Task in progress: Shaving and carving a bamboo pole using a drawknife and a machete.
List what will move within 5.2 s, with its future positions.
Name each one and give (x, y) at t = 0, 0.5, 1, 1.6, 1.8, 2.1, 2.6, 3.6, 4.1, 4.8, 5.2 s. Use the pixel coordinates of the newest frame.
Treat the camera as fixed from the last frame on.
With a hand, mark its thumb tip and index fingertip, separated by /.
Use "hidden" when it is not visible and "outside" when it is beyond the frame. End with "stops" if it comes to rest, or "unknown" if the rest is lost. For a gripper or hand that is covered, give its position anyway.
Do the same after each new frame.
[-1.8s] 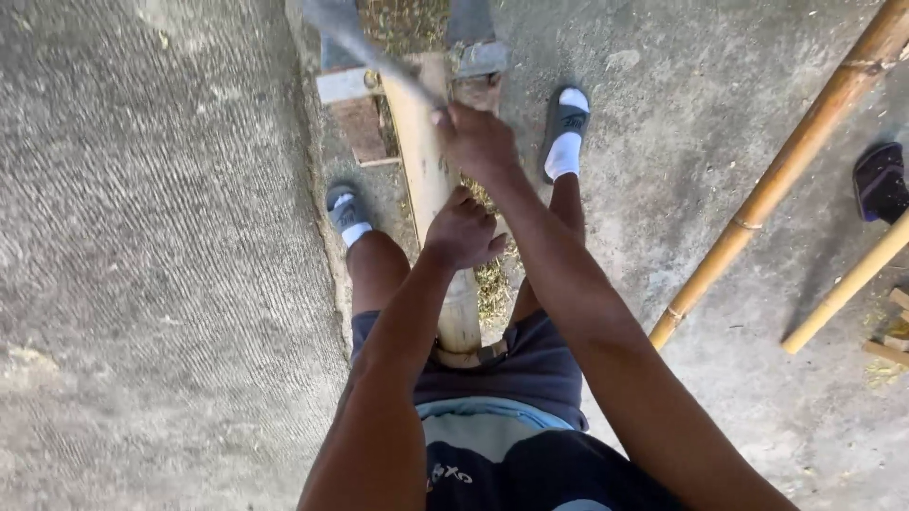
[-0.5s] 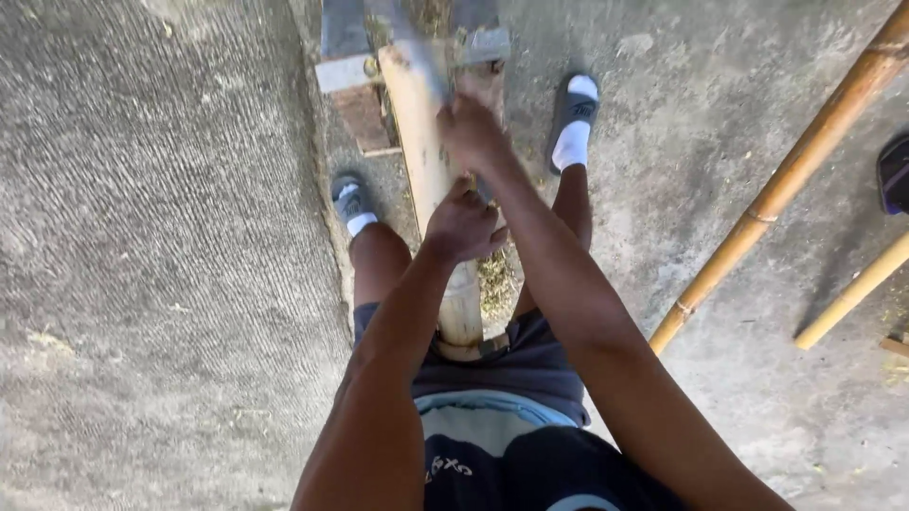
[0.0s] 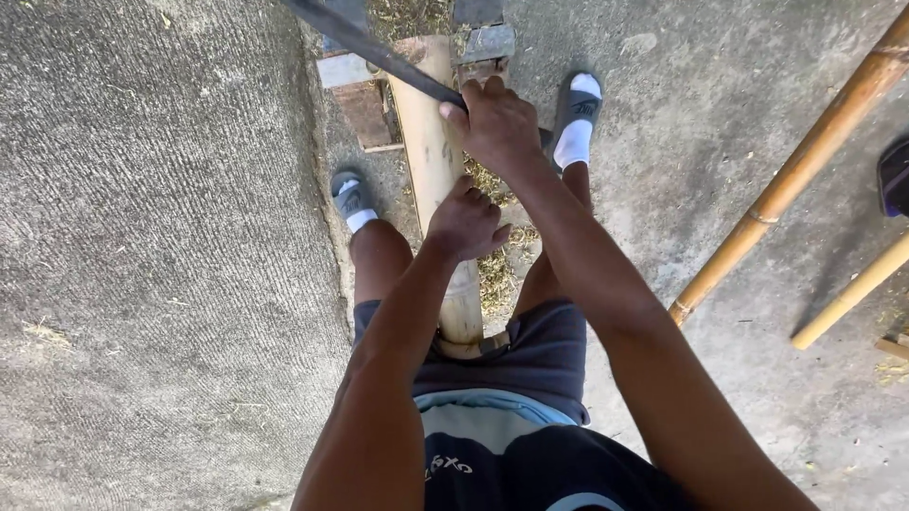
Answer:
dark machete: (419, 80) (431, 66) (455, 44) (449, 58) (425, 98) (427, 86) (432, 75) (418, 127) (437, 83) (422, 117) (442, 58)
right hand: (445, 101)/(472, 98) (451, 83)/(478, 88) (456, 84)/(471, 92) (457, 97)/(464, 109) (463, 114)/(477, 127) (460, 107)/(479, 109) (463, 120)/(486, 118) (459, 124)/(469, 114) (458, 123)/(475, 121) (456, 128)/(474, 126) (465, 113)/(478, 113)

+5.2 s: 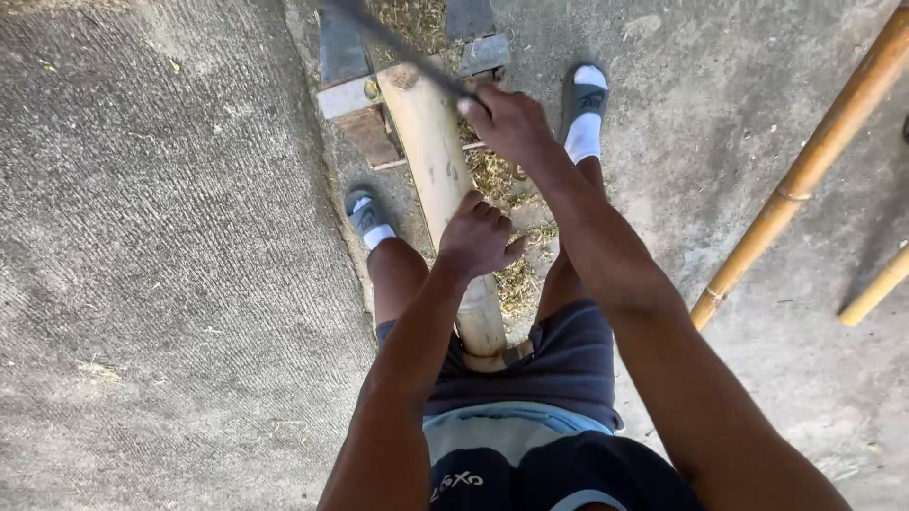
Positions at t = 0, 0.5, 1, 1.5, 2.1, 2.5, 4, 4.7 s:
dark machete: (433, 72) (418, 127) (415, 125) (432, 82) (447, 76) (420, 141) (428, 159) (490, 89)
thick pale shaved bamboo pole: (449, 206) (449, 203) (446, 202) (447, 206) (449, 210) (451, 203) (453, 195) (485, 203)
left hand: (526, 240)/(492, 233) (524, 238)/(492, 231) (522, 239)/(491, 233) (523, 239)/(491, 234) (525, 241)/(493, 236) (527, 241)/(493, 238) (529, 245)/(498, 237) (547, 239)/(517, 234)
right hand: (460, 123)/(474, 122) (449, 147)/(465, 143) (458, 142)/(477, 142) (454, 120)/(470, 127) (468, 122)/(482, 126) (460, 144)/(476, 138) (472, 158)/(483, 149) (506, 108)/(532, 101)

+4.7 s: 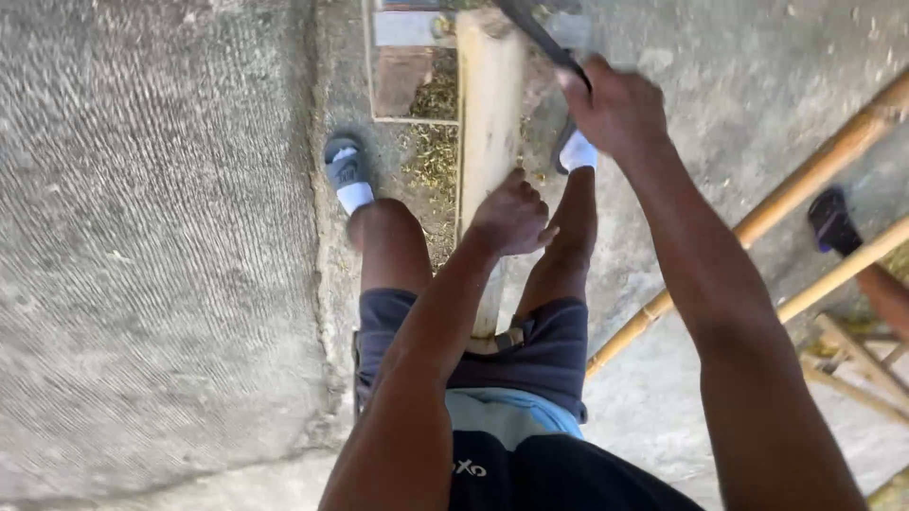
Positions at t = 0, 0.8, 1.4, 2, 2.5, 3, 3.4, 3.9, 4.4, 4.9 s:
dark machete: (551, 48) (489, 82) (480, 80) (456, 140) (501, 79) (528, 57) (493, 55) (477, 157) (493, 225) (497, 212)
thick pale shaved bamboo pole: (486, 170) (479, 161) (471, 159) (468, 167) (480, 149) (499, 165) stops
left hand: (552, 219)/(521, 208) (543, 218)/(512, 206) (539, 220)/(505, 206) (538, 220)/(504, 207) (543, 211)/(517, 204) (465, 17)/outside (448, 31)/(410, 6) (444, 153)/(414, 143) (455, 229)/(428, 222) (463, 212)/(437, 204)
right hand: (564, 74)/(587, 75) (526, 113)/(545, 120) (503, 112)/(521, 114) (499, 148)/(521, 144) (530, 119)/(540, 128) (546, 85)/(545, 91) (506, 82)/(519, 92) (495, 170)/(512, 176) (505, 234)/(518, 232) (496, 216)/(508, 209)

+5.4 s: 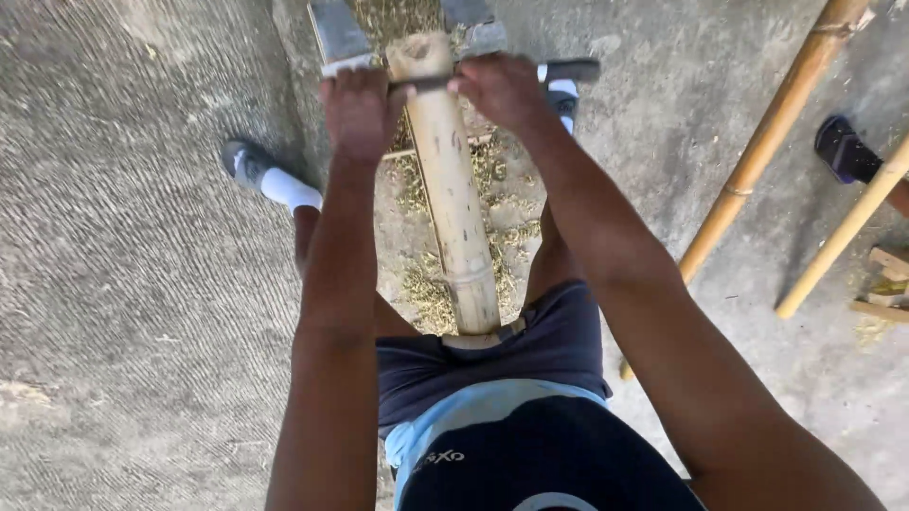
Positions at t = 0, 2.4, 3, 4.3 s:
dark machete: (449, 81) (450, 104) (474, 229) (448, 104)
left hand: (411, 95)/(385, 90) (418, 122)/(394, 100) (444, 235)/(419, 236) (417, 103)/(388, 94)
right hand: (451, 92)/(468, 90) (452, 113)/(476, 108) (472, 233)/(497, 230) (453, 108)/(464, 104)

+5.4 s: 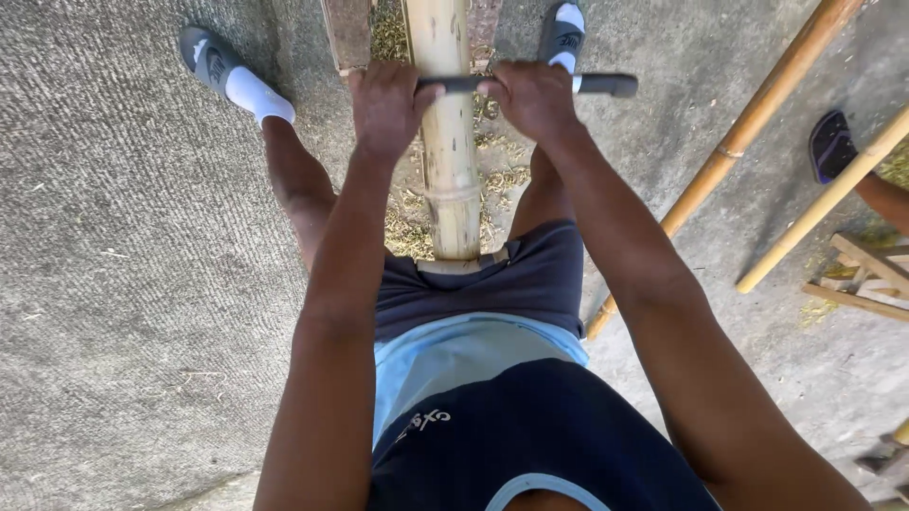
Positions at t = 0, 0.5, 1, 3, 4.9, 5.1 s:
dark machete: (479, 84) (475, 51) (471, 18) outside (461, 13) (467, 68)

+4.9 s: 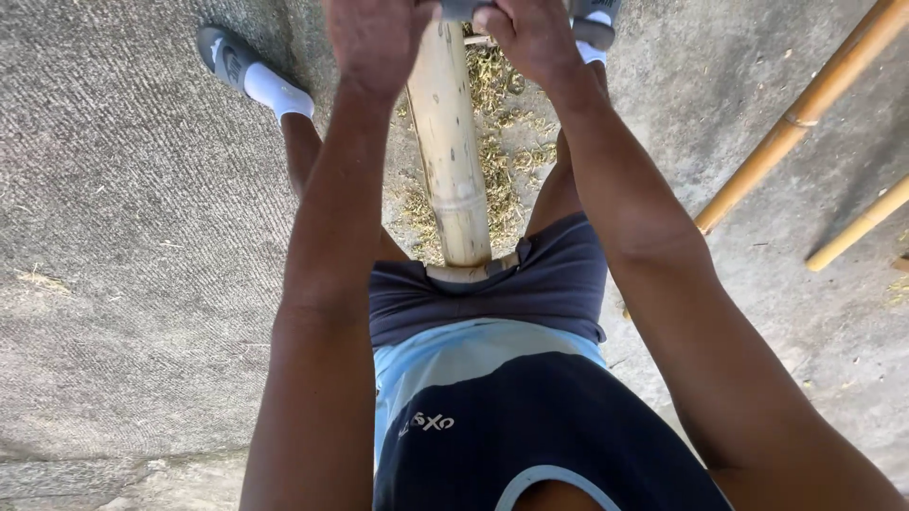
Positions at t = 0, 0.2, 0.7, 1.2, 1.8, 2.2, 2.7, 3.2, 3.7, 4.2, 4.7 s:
dark machete: (470, 9) (480, 73) (485, 174) (442, 66) (450, 144) (450, 163) (466, 100) (490, 38) (495, 11) (509, 6) outside
thick pale shaved bamboo pole: (446, 121) (446, 121) (446, 121) (446, 121) (446, 121) (446, 121) (446, 121) (451, 113) (438, 66) (436, 86) (420, 103)
left hand: (423, 5)/(399, 10) (449, 85)/(420, 74) (455, 179)/(428, 173) (418, 59)/(386, 32) (430, 142)/(405, 134) (431, 170)/(408, 165) (438, 147)/(406, 110) (461, 152)/(457, 143) (477, 162)/(448, 153) (482, 163)/(439, 147) (485, 171)/(440, 150)

